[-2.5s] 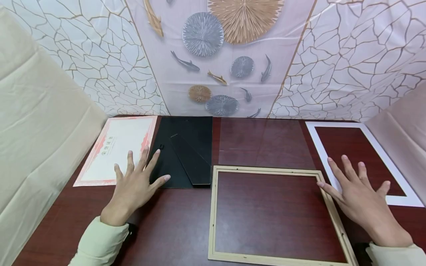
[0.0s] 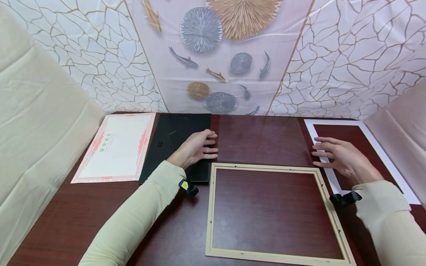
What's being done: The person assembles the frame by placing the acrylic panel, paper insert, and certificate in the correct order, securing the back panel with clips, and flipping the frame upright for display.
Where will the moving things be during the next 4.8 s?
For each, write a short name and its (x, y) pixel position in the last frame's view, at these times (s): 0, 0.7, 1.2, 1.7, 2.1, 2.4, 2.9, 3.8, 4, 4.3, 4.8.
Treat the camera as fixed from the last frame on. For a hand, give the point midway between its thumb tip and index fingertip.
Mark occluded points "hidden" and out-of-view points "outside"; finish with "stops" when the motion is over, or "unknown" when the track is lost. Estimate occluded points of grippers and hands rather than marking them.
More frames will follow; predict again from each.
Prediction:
clear acrylic panel: (262, 139) (264, 139) (264, 139) (264, 139) (265, 139) (266, 139) (266, 139) (264, 148) (265, 150) (267, 159) (272, 174)
left hand: (220, 134) (220, 135) (221, 136) (224, 136) (227, 138) (227, 139) (226, 142) (229, 149) (229, 151) (227, 156) (225, 169)
right hand: (318, 140) (320, 140) (320, 139) (319, 141) (319, 141) (317, 142) (315, 144) (317, 148) (320, 150) (322, 156) (327, 170)

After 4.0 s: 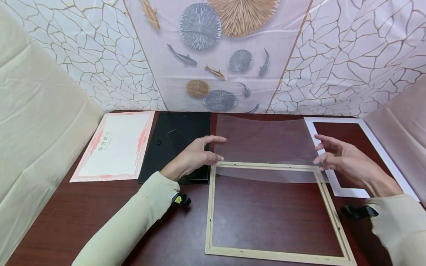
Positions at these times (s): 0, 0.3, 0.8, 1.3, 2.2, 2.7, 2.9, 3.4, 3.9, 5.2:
clear acrylic panel: (265, 149) (266, 158) (272, 173) (273, 191) (272, 206) (272, 208) (272, 208) stops
left hand: (228, 150) (227, 154) (225, 168) (224, 189) (224, 203) (225, 203) (225, 203) (225, 205) (225, 206) (227, 223)
right hand: (320, 148) (322, 154) (326, 168) (327, 183) (323, 198) (324, 199) (326, 200) (326, 201) (324, 201) (324, 204)

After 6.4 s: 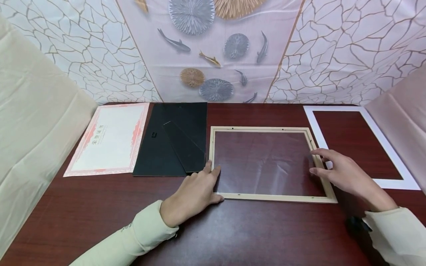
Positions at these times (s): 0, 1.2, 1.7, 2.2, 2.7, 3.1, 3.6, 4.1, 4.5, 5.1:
clear acrylic panel: (266, 162) (262, 153) stops
wooden picture frame: (266, 162) (262, 153) stops
left hand: (226, 183) (226, 172) stops
right hand: (312, 160) (324, 152) (337, 159) (335, 160) (335, 158) (333, 157) (333, 155) (332, 155) (332, 153) (333, 151)

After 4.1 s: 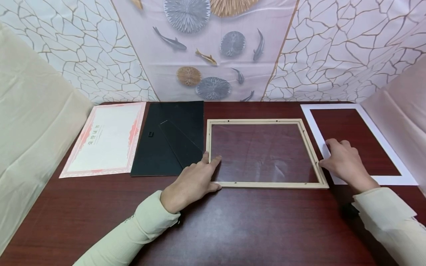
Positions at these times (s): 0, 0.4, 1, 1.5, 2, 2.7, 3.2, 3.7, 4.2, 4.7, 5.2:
white paper mat insert: (353, 141) (353, 141) (353, 141) (352, 141) (353, 141) (353, 141) (343, 141) (334, 141) (307, 142) (280, 143) (266, 147)
left hand: (225, 171) (225, 171) (225, 171) (225, 171) (225, 171) (225, 171) (225, 171) (222, 171) (216, 174) stops
right hand: (329, 152) (329, 150) (330, 148) (331, 150) (332, 150) (334, 153) (335, 156) (332, 162) (316, 171) (302, 176) (296, 177)

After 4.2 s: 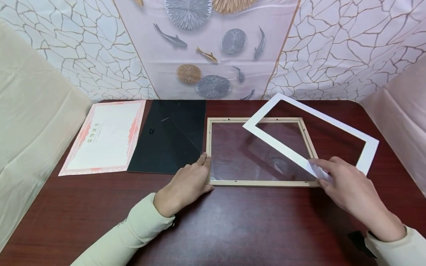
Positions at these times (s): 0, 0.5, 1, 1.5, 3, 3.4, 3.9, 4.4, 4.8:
white paper mat insert: (308, 140) (281, 142) (267, 146) (263, 147) (260, 149) (260, 149) (260, 150) (264, 151) (263, 151)
right hand: (317, 170) (303, 174) (297, 175) (290, 175) (287, 174) (301, 165) (306, 163) (309, 168) (311, 172)

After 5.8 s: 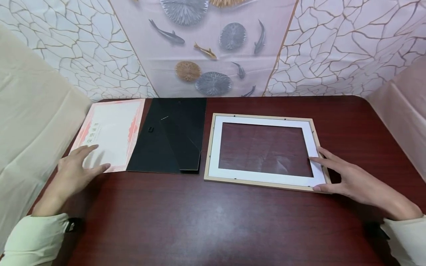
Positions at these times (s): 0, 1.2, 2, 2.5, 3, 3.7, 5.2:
pink-bordered certificate: (106, 135) (107, 136) (106, 136) (105, 134) (98, 124) (115, 98) (255, 134)
left hand: (111, 155) (99, 157) (81, 154) (81, 156) (70, 148) (89, 138) (223, 150)

